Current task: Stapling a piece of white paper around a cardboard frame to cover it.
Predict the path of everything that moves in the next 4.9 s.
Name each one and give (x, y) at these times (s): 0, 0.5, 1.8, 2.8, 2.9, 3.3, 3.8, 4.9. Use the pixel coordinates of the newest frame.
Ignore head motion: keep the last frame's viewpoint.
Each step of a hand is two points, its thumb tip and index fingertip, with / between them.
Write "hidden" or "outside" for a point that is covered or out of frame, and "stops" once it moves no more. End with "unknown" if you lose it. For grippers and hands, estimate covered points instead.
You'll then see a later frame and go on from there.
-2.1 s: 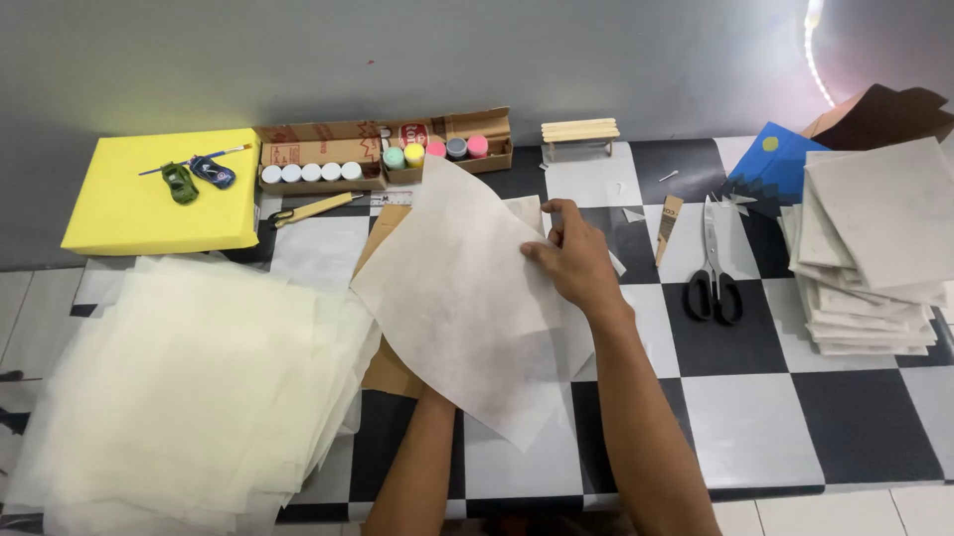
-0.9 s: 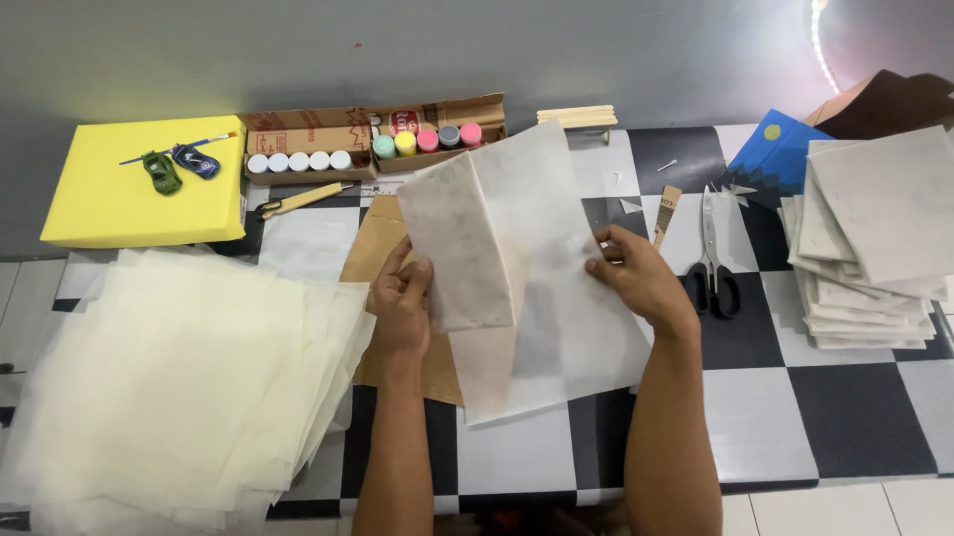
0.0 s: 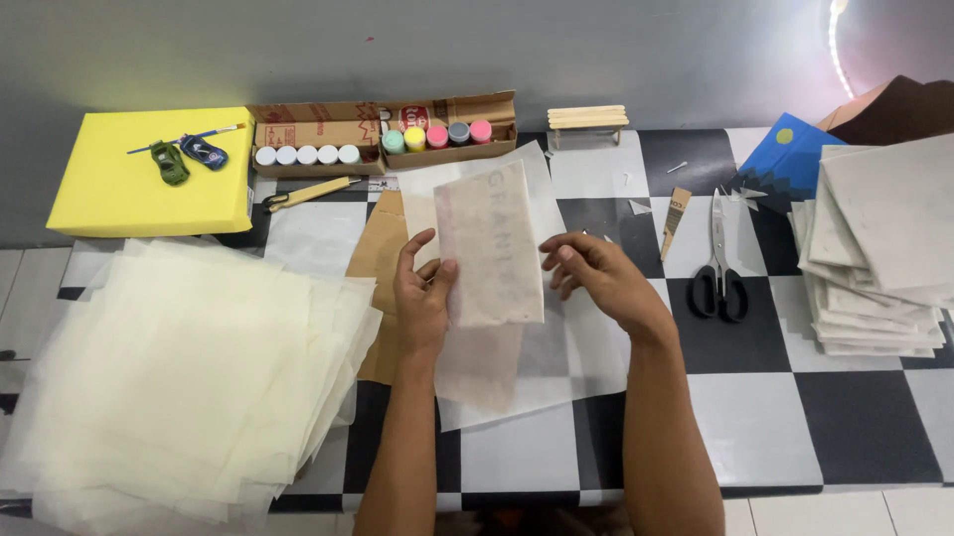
white paper sheet: (514, 313) (514, 313) (514, 313) (495, 286) stops
paper-covered cardboard frame: (489, 247) (479, 267) (499, 277) stops
left hand: (452, 266)/(431, 237) (474, 264)/(479, 249) (463, 279)/(457, 257) (466, 278)/(454, 256) (467, 278)/(455, 256) (467, 277)/(456, 255) (466, 277)/(455, 256) (467, 279)/(445, 257)
right hand: (555, 250)/(541, 249) (501, 295)/(493, 259) (568, 250)/(576, 236) (530, 270)/(530, 270) (524, 273)/(523, 273) (530, 281)/(511, 276) (542, 294)/(513, 282) (518, 271)/(533, 251)

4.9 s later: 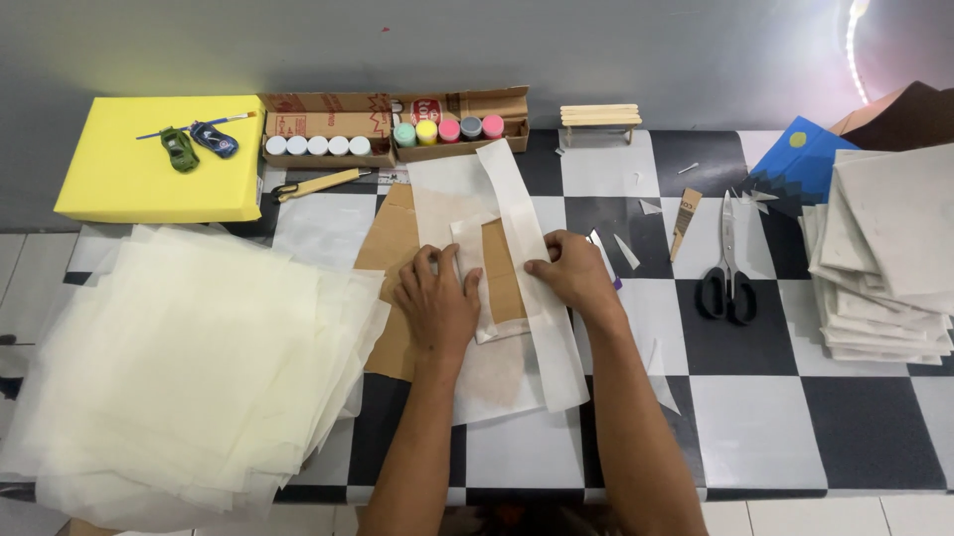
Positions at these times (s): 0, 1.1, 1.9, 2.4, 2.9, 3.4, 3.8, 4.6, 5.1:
white paper sheet: (507, 283) (533, 225) (461, 245) (439, 240) (434, 240) (448, 239) (463, 247) (464, 247) (442, 240)
paper-covered cardboard frame: (501, 275) (610, 192) (479, 215) (451, 208) (444, 205) (460, 207) (480, 214) (481, 213) (452, 209)
purple stapler: (604, 258) (604, 258) (604, 258) (586, 250) (508, 278) (482, 273) (490, 265) (494, 261) (546, 255)
left hand: (476, 274)/(455, 252) (505, 298)/(519, 282) (471, 243)/(446, 228) (444, 242)/(417, 234) (442, 237)/(408, 237) (455, 240)/(431, 232) (474, 245)/(449, 229) (474, 245)/(462, 240) (442, 245)/(432, 244)
right hand: (528, 268)/(542, 249) (606, 207)/(607, 195) (483, 262)/(495, 251) (573, 260)/(611, 247) (504, 289)/(507, 266) (479, 264)/(475, 276) (491, 251)/(487, 288) (494, 251)/(496, 296) (534, 253)/(546, 253)

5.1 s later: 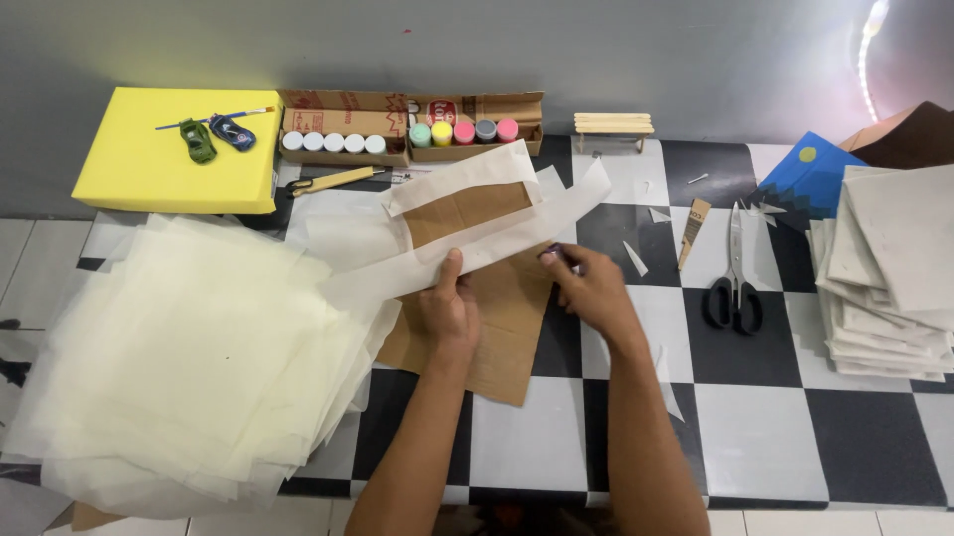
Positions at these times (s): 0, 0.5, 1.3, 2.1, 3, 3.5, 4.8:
white paper sheet: (455, 238) (459, 240) (547, 284) (540, 293) (549, 246) (653, 215) (522, 223)
paper-covered cardboard frame: (467, 208) (463, 214) (522, 279) (529, 293) (559, 249) (647, 220) (525, 232)
purple stapler: (560, 256) (586, 265) (629, 279) stops
left hand: (455, 243)/(445, 242) (438, 248)/(434, 232) (485, 269)/(477, 238) (496, 276)/(457, 218) (459, 248)/(486, 231) (513, 291)/(497, 245) (495, 255)/(472, 237)
right hand: (546, 255)/(556, 255) (612, 257)/(615, 264) (531, 276)/(523, 267) (568, 241)/(558, 205) (582, 226)/(571, 235) (684, 226)/(667, 217) (551, 238)/(539, 246)

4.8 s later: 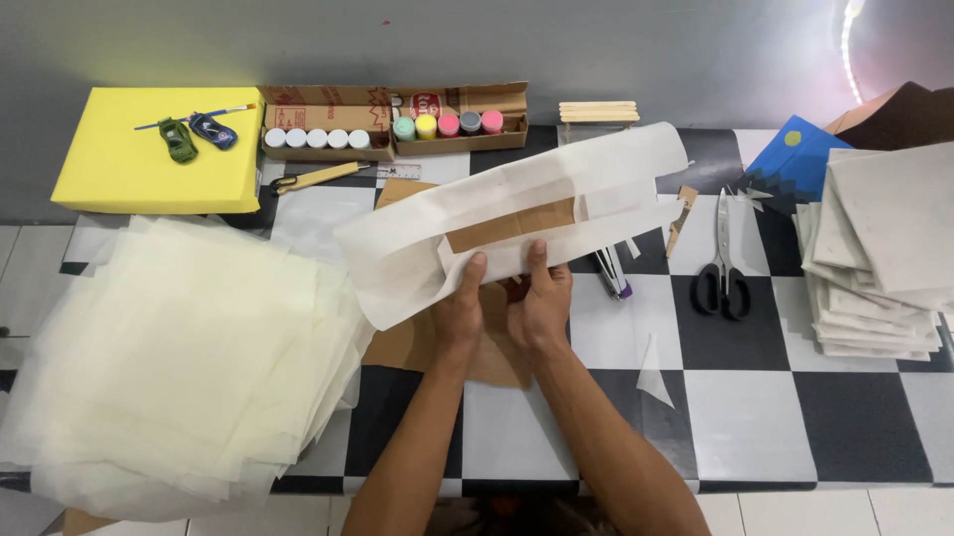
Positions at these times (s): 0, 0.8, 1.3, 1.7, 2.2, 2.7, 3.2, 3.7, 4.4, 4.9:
white paper sheet: (507, 216) (492, 211) (436, 196) (439, 197) (466, 204) (490, 209) (491, 208) (457, 202) (471, 202) (579, 230)
paper-covered cardboard frame: (510, 225) (489, 220) (438, 208) (442, 209) (468, 214) (490, 221) (491, 220) (457, 212) (470, 214) (588, 226)
purple stapler: (613, 271) (613, 271) (598, 253) (588, 238) (499, 269) (503, 260) (507, 258) (573, 238) (618, 268) (618, 268)
left hand: (480, 249)/(457, 232) (475, 239)/(452, 225) (429, 233)/(406, 238) (431, 235)/(412, 240) (455, 235)/(440, 229) (479, 242)/(449, 215) (479, 243)/(455, 220) (445, 241)/(426, 227) (458, 236)/(442, 230) (501, 275)/(507, 252)
right hand: (536, 230)/(524, 239) (503, 254)/(503, 252) (582, 259)/(624, 244) (571, 243)/(597, 228) (486, 266)/(484, 269) (497, 250)/(494, 291) (501, 250)/(499, 291) (555, 234)/(576, 230) (528, 245)/(527, 229) (629, 216)/(618, 204)

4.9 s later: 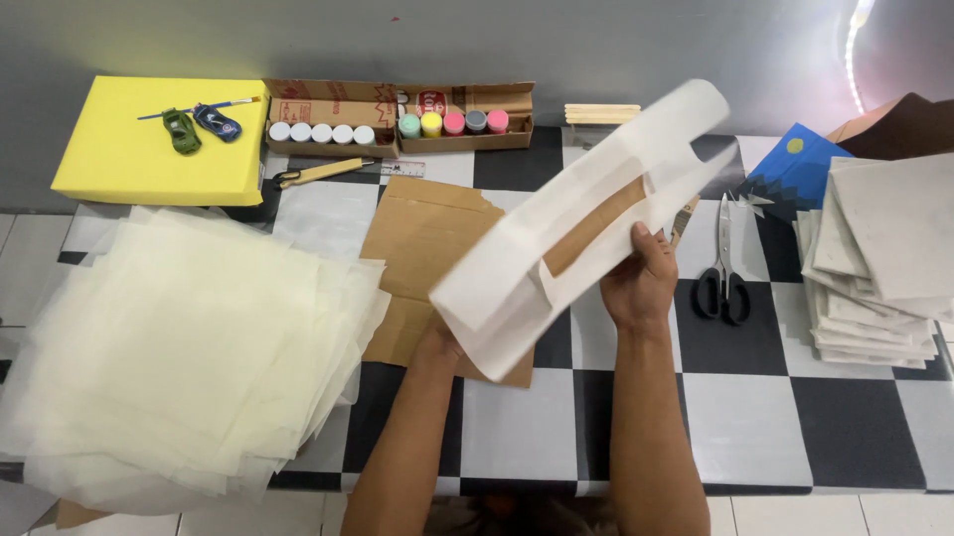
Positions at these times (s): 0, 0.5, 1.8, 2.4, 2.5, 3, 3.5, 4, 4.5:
white paper sheet: (584, 231) (512, 306) (516, 315) (509, 308) (506, 308) (493, 301) (509, 294) (511, 284) (513, 284)
paper-covered cardboard frame: (593, 226) (512, 311) (518, 330) (510, 328) (509, 325) (497, 309) (514, 300) (512, 287) (515, 289)
left hand: (505, 274)/(512, 250) (481, 246)/(483, 243) (478, 259)/(481, 257) (473, 261)/(471, 268) (468, 259)/(466, 268) (442, 252)/(440, 268) (433, 259)/(455, 233) (462, 244)/(441, 233) (460, 246)/(444, 233)
right hand: (635, 218)/(624, 205) (535, 269)/(522, 264) (545, 249)/(540, 257) (544, 257)/(536, 242) (540, 257)/(543, 229) (520, 259)/(530, 269) (534, 256)/(537, 250) (545, 244)/(548, 237) (545, 247)/(548, 234)

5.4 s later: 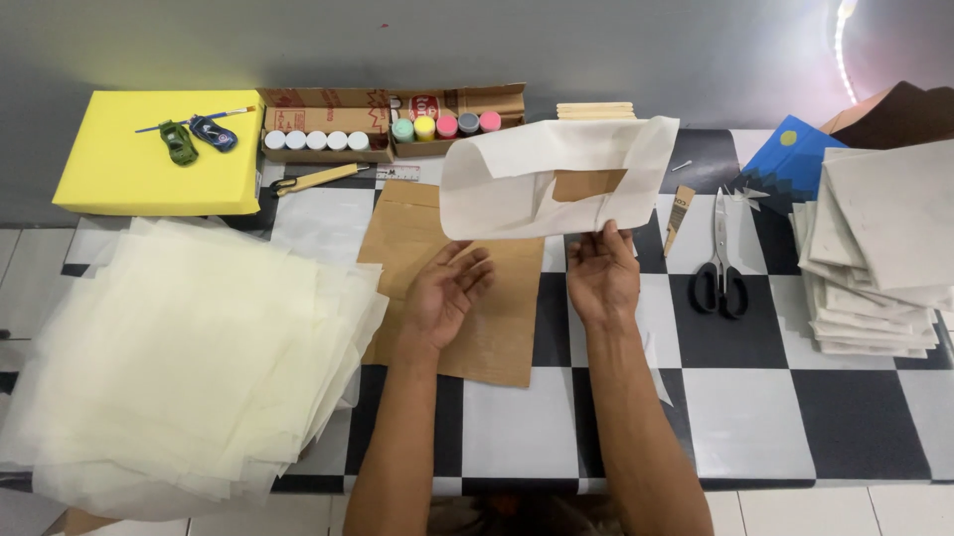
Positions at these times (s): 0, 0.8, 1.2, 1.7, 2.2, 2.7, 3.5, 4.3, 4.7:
white paper sheet: (555, 179) (454, 222) (439, 214) (441, 213) (439, 215) (406, 213) (408, 212) (419, 215) (429, 219)
paper-covered cardboard frame: (592, 183) (464, 225) (459, 220) (460, 219) (458, 219) (418, 218) (417, 218) (434, 220) (446, 223)
purple stapler: (616, 265) (616, 265) (616, 265) (616, 265) (616, 265) (616, 245) (545, 258) (512, 281) (515, 281)
left hand: (463, 263)/(473, 238) (507, 251)/(500, 253) (491, 254)/(492, 268) (494, 256)/(496, 266) (493, 254)/(493, 262) (459, 242)/(458, 252) (456, 241)/(457, 252) (469, 246)/(470, 258) (480, 245)/(480, 256)
right hand: (609, 222)/(614, 224) (500, 248)/(517, 235) (526, 237)/(522, 244) (523, 241)/(524, 252) (509, 247)/(521, 250) (594, 234)/(619, 230) (540, 261)/(539, 238) (518, 247)/(496, 268) (511, 244)/(495, 277)

